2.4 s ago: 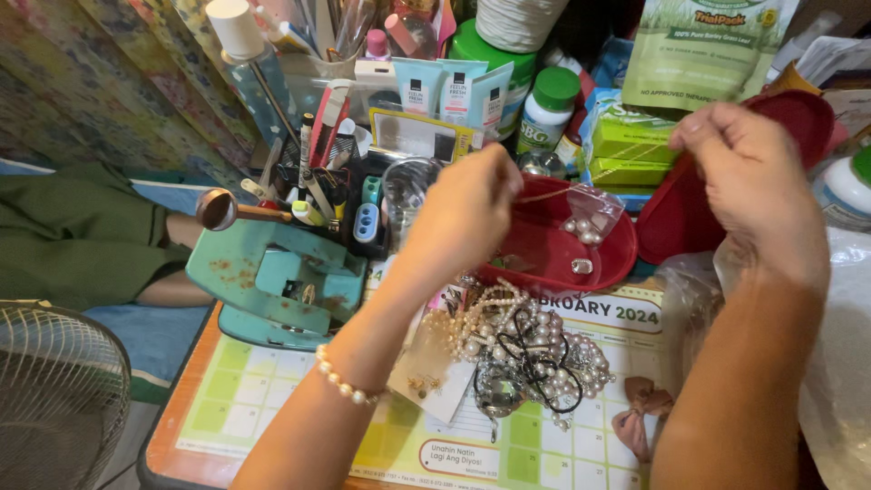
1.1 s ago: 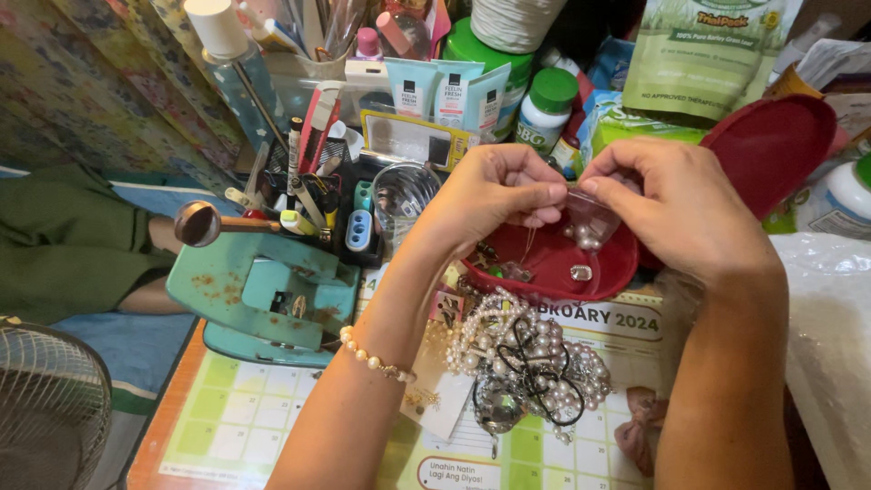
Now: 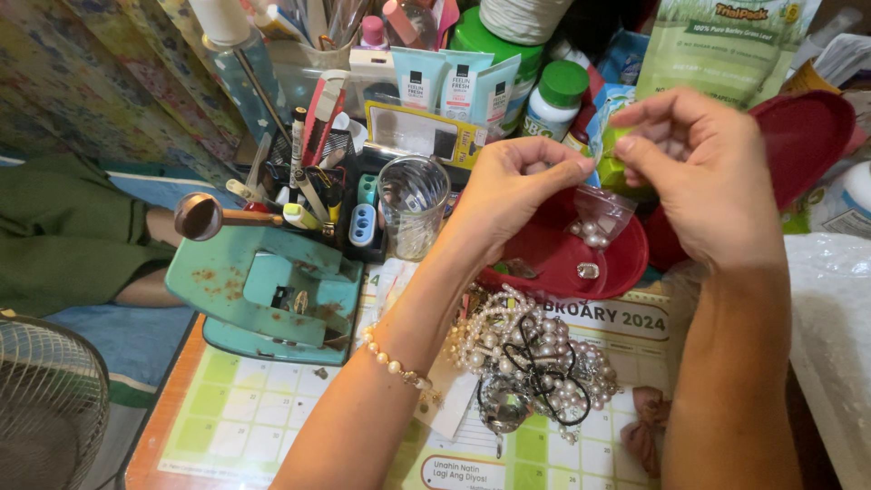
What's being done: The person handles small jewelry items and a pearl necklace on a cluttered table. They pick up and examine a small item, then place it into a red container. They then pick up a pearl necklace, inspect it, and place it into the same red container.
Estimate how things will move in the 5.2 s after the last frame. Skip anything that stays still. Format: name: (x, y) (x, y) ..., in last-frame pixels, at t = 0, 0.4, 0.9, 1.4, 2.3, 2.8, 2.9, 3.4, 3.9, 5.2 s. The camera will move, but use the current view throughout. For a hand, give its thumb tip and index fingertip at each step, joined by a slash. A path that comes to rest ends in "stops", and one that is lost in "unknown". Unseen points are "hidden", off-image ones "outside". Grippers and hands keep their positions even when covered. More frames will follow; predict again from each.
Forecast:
thin chain necklace: (593, 174) (589, 161) (587, 150) (589, 154) (591, 169) (594, 165) (592, 168) (590, 155) (564, 199) (579, 176)
left hand: (584, 166)/(583, 167) (575, 148)/(574, 154) (568, 142)/(578, 146) (573, 139)/(574, 150) (579, 158)/(582, 165) (584, 159)/(585, 164) (582, 156)/(584, 161) (583, 145)/(587, 150) (562, 135)/(572, 139) (568, 166)/(562, 176)
right hand: (620, 140)/(619, 123) (615, 145)/(613, 136) (625, 113)/(626, 122) (603, 127)/(606, 125) (607, 147)/(608, 122) (611, 150)/(625, 117) (611, 149)/(624, 118) (615, 137)/(636, 107) (583, 154)/(601, 123) (593, 160)/(592, 157)

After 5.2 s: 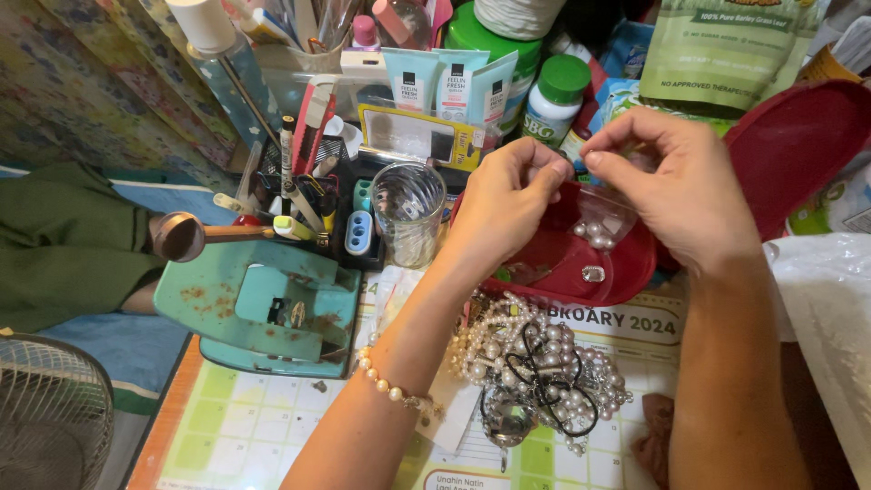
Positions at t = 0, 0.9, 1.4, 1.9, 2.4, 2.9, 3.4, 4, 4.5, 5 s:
thin chain necklace: (574, 174) (569, 160) (580, 171) (578, 160) (565, 158) (563, 157) (563, 155) (565, 155) (554, 165) (560, 161)
left hand: (562, 164)/(557, 174) (565, 155)/(565, 141) (571, 164)/(576, 156) (565, 163)/(566, 155) (559, 152)/(562, 156) (554, 155)/(552, 158) (557, 153)/(559, 152) (547, 154)/(548, 140) (545, 160)/(543, 145) (553, 161)/(536, 137)
right hand: (589, 158)/(588, 154) (578, 167)/(584, 162) (597, 163)/(594, 159) (592, 152)/(585, 141) (577, 160)/(577, 143) (569, 160)/(571, 140) (580, 152)/(584, 144) (575, 146)/(581, 147) (567, 161)/(567, 158) (573, 153)/(575, 153)

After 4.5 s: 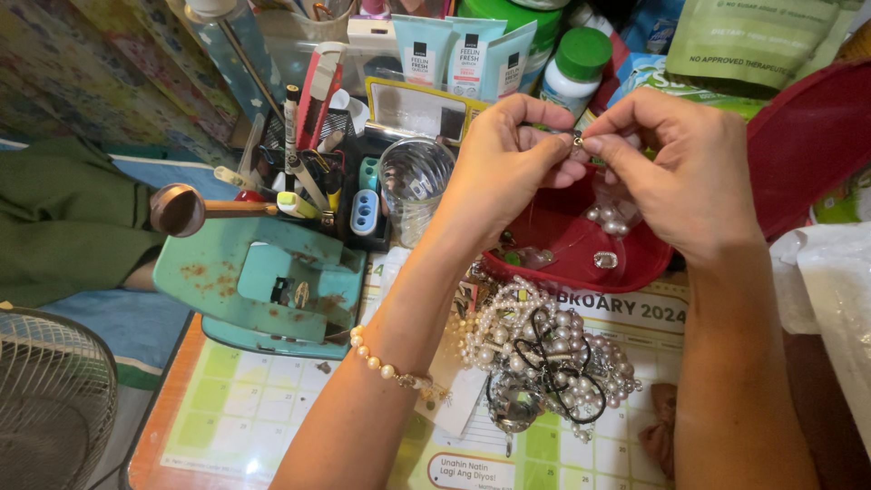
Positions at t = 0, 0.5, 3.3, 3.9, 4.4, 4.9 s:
thin chain necklace: (578, 142) (586, 137) (395, 77) (357, 119) (321, 159) (386, 199)
clear drinking glass: (414, 186) (414, 186) (414, 186) (409, 189) (410, 210) (433, 231)
left hand: (568, 137)/(567, 120) (578, 137)/(560, 111) (392, 162)/(381, 143) (425, 232)/(331, 149) (412, 245)/(333, 169) (420, 241)/(364, 178)
right hand: (594, 137)/(593, 134) (600, 128)/(603, 128) outside outside (307, 25)/(339, 56) (400, 182)/(406, 166)

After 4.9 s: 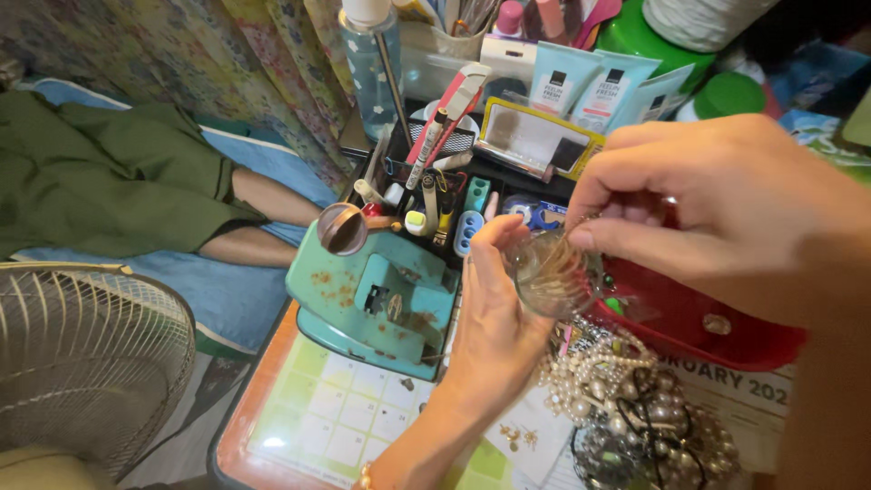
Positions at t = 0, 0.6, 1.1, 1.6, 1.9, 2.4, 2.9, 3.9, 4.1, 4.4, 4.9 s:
clear drinking glass: (551, 274) (548, 268) (533, 233) (597, 211) (536, 288) (533, 301) (542, 300) (568, 212) (549, 245) (544, 253) (536, 266)
left hand: (560, 296)/(513, 222) (554, 299)/(509, 225) (519, 271)/(474, 204) (469, 237)/(475, 204) (468, 234)/(499, 216) (469, 237)/(499, 218) (469, 235)/(498, 216) (437, 227)/(488, 204) (442, 228)/(493, 210) (451, 227)/(500, 213) (454, 233)/(500, 210)
right hand: (580, 245)/(584, 225) (577, 262)/(570, 220) (539, 265)/(529, 162) (614, 221)/(647, 25) (538, 345)/(550, 177) (535, 364)/(544, 208) (539, 350)/(536, 227) (551, 257)/(576, 162) (530, 296)/(550, 185) (524, 292)/(544, 189) (518, 302)/(536, 204)

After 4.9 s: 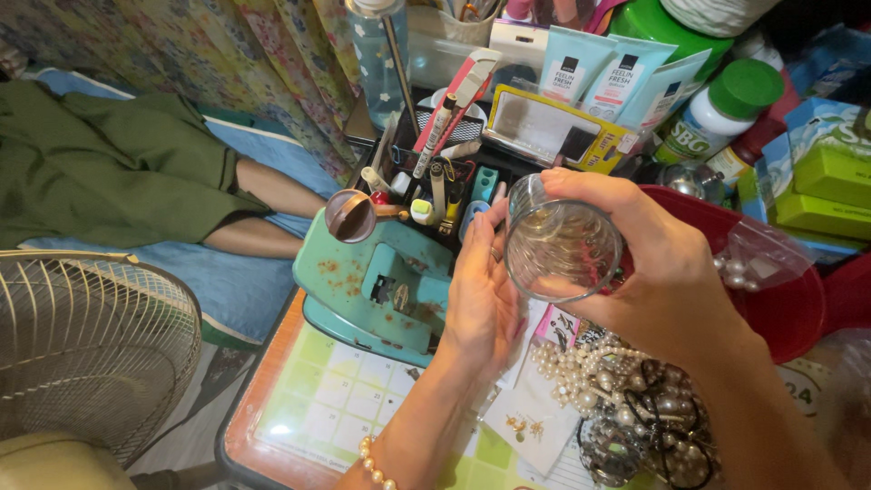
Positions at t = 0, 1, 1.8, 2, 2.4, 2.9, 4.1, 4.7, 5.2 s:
clear drinking glass: (561, 242) (585, 195) (571, 214) (577, 220) stops
dark beaded jewelry with silver star: (615, 254) (615, 254) (615, 254) (615, 254) (615, 254) (646, 259) (805, 427) (802, 440) (802, 440)
tiny packet with green charm: (636, 297) (636, 297) (636, 297) (636, 297) (636, 297) (636, 297) (636, 297) (636, 297) (671, 310)
left hand: (472, 221)/(516, 200) (467, 215)/(503, 191) (525, 234)/(524, 183) (544, 246)/(520, 183) (636, 318)/(625, 257) (635, 289)/(635, 271) (634, 324)/(643, 317) (635, 327)/(642, 324) (638, 323)/(649, 310)
right hand: (538, 284)/(559, 185) (587, 199)/(604, 138) (543, 267)/(590, 164) (677, 233)/(687, 201) (621, 269)/(624, 230) (655, 260)/(648, 248) (778, 431)/(788, 406) (713, 324)/(701, 299) (642, 304)/(634, 302)

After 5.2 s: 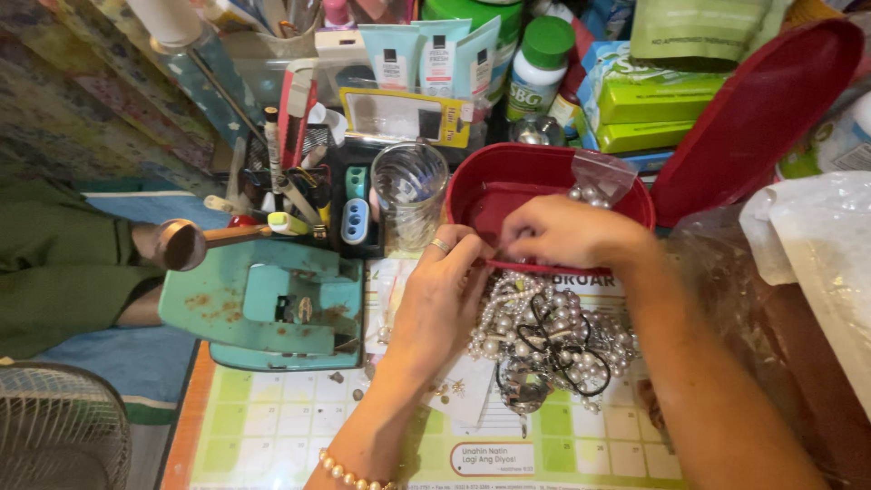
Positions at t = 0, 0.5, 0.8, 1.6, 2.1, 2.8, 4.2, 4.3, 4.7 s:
red oval container: (550, 208) (550, 208) (544, 203) (548, 208) (568, 206) (581, 209) (577, 201) (577, 200) (573, 194)
small plastic bag of pearls: (597, 184) (597, 184) (597, 184) (610, 172) (719, 278) hidden hidden hidden hidden
tiny packet with green charm: (535, 252) (554, 253) (594, 339) stops
left hand: (486, 267)/(487, 253) (519, 268)/(498, 217) (501, 271)/(497, 248) (492, 272)/(489, 262) (488, 278)/(484, 267) (493, 276)/(493, 265) (493, 272)/(492, 260) stops
right hand: (513, 252)/(510, 252) (574, 254)/(576, 252) (611, 303)/(619, 297) (639, 165)/(649, 167) (740, 242)/(750, 225) (580, 270)/(577, 254) (554, 255)/(529, 233) (549, 249)/(520, 227) (516, 238)/(509, 233)

